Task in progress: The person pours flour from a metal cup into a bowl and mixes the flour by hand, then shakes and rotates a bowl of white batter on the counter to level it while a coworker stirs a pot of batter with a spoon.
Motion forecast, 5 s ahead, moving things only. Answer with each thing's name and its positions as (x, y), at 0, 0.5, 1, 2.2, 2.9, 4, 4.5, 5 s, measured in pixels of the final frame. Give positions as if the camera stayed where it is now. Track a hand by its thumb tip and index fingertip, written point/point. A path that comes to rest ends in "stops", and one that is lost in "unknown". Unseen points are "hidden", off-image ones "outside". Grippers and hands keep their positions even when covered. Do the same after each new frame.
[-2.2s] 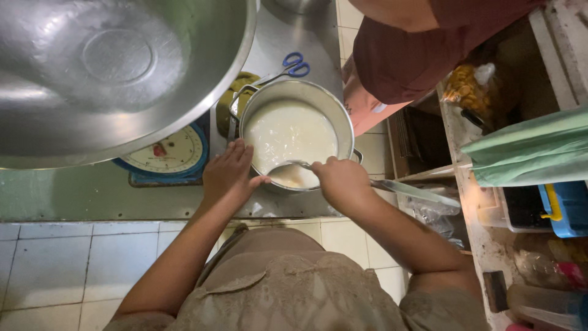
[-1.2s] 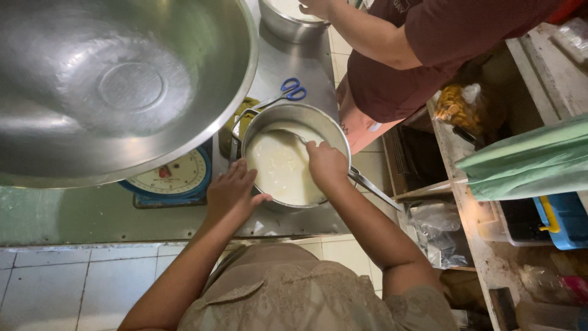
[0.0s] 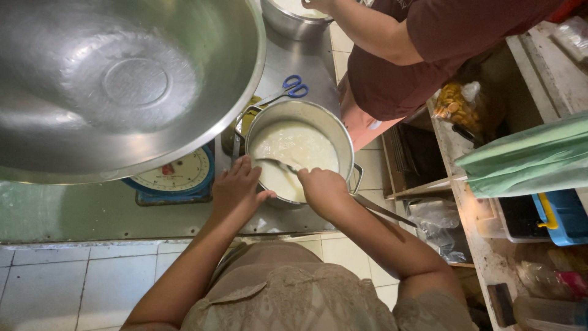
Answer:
long metal spoon: (338, 191) (372, 191) (381, 164) (351, 153) (382, 170) (352, 155) (330, 166) (349, 192)
left hand: (274, 198)/(256, 169) (272, 196)/(253, 169) (273, 196)/(254, 171) (276, 198)/(252, 149) (276, 205)/(253, 152) (278, 203)/(252, 151) (277, 203)/(251, 156) (276, 204)/(249, 159)
right hand: (311, 184)/(308, 179) (342, 189)/(340, 190) (348, 157)/(348, 157) (319, 143)/(316, 137) (352, 172)/(352, 172) (328, 140)/(327, 140) (300, 153)/(299, 145) (316, 187)/(306, 179)

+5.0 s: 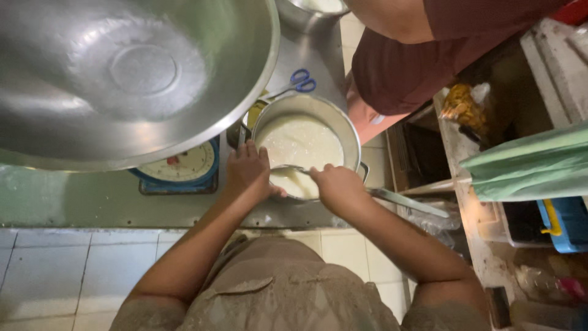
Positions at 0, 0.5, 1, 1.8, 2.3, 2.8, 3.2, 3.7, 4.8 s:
long metal spoon: (358, 188) (375, 180) (354, 155) (386, 182) (351, 173) (365, 157) (360, 169) (366, 197) (362, 163)
left hand: (285, 197)/(258, 151) (286, 200)/(259, 149) (285, 200)/(257, 152) (280, 199)/(262, 143) (283, 199)/(263, 145) (288, 200)/(266, 146) (297, 199)/(276, 145) (300, 199)/(280, 146) (297, 196)/(279, 142)
right hand: (325, 182)/(315, 173) (344, 169)/(338, 159) (326, 146)/(319, 133) (349, 176)/(344, 176) (318, 166)/(310, 162) (335, 137)/(334, 136) (332, 150)/(329, 141) (332, 185)/(326, 174) (329, 152)/(322, 143)

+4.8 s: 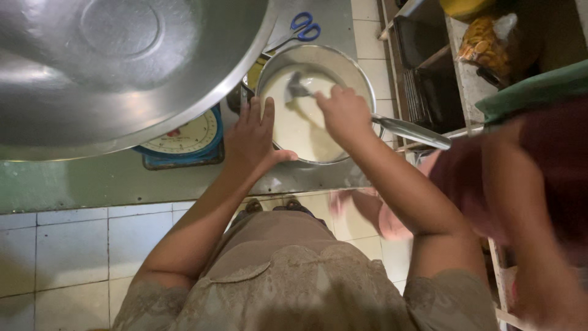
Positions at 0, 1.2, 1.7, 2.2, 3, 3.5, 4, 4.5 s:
long metal spoon: (367, 118) (392, 134) (375, 147) (356, 112) (347, 113) (373, 141) (401, 149) (373, 123)
left hand: (294, 162)/(268, 99) (284, 159)/(263, 97) (286, 160)/(262, 94) (292, 161)/(270, 95) (288, 160)/(267, 93) (292, 144)/(266, 84) (295, 132)/(265, 83) (283, 104)/(261, 75)
right hand: (328, 108)/(319, 97) (355, 114)/(357, 115) (334, 147)/(331, 146) (328, 100)/(328, 97) (310, 99)/(309, 95) (336, 134)/(312, 127) (368, 141)/(346, 132) (345, 114)/(323, 105)

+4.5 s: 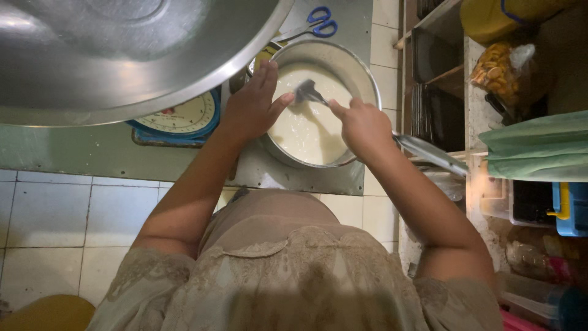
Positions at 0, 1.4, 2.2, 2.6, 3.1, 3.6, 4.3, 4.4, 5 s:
long metal spoon: (382, 131) (381, 155) (376, 180) (376, 180) (376, 180) (376, 180) (376, 180) (376, 180) hidden
left hand: (289, 96)/(270, 62) (274, 96)/(267, 66) (287, 129)/(280, 96) (298, 161)/(284, 121) (276, 208)/(278, 174) (208, 197)/(220, 169) (212, 191)/(228, 163) (217, 192)/(236, 161) (270, 147)/(264, 110)
right hand: (351, 117)/(330, 103) (351, 141)/(344, 140) (311, 211)/(321, 195) (316, 274)/(323, 259) (288, 269)/(293, 258) (228, 229)/(231, 222) (223, 216)/(242, 200) (230, 209)/(257, 193) (355, 154)/(386, 135)

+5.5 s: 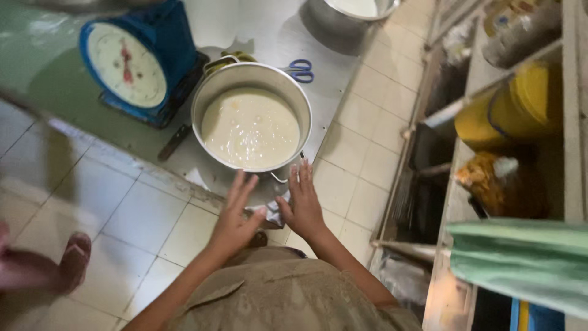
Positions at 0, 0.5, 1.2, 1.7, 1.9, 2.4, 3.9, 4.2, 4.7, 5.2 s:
steel bowl of white batter: (356, 11) (356, 11) (356, 11) outside outside (344, 5) outside (343, 5) (333, 28) (329, 30)
left hand: (266, 211)/(256, 176) (297, 241)/(276, 215) (405, 116)/(388, 94) (324, 27)/(307, 30) (317, 33)/(300, 35) (327, 41)/(319, 39) (332, 47)/(324, 47) (317, 54)/(311, 53) (309, 69)/(297, 73) (300, 69)/(297, 70)
right hand: (279, 198)/(295, 166) (282, 202)/(277, 174) (406, 151)/(405, 126) (418, 69)/(422, 45) (405, 34)/(408, 15) outside outside outside outside (346, 3)/outside

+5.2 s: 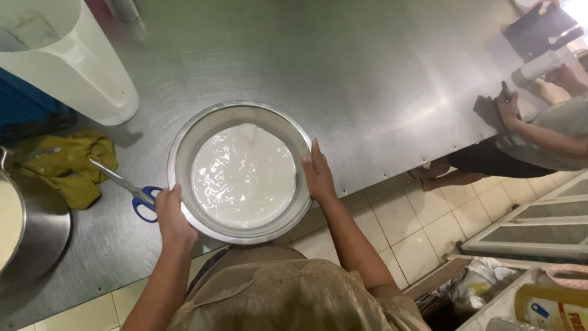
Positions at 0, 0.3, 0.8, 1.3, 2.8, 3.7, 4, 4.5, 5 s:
left hand: (175, 187)/(180, 185) (183, 177)/(187, 175) (180, 175)/(184, 176) (198, 178)/(164, 156) (184, 180)/(158, 160) (195, 175)/(174, 154) (189, 181)/(171, 161) (207, 179)/(179, 159) (251, 205)/(247, 175)
right hand: (304, 158)/(316, 140) (312, 157)/(322, 141) (308, 157)/(320, 140) (305, 157)/(319, 140) (301, 161)/(313, 143) (309, 156)/(321, 139) (307, 157)/(319, 140) (306, 159)/(319, 143) (256, 200)/(283, 176)

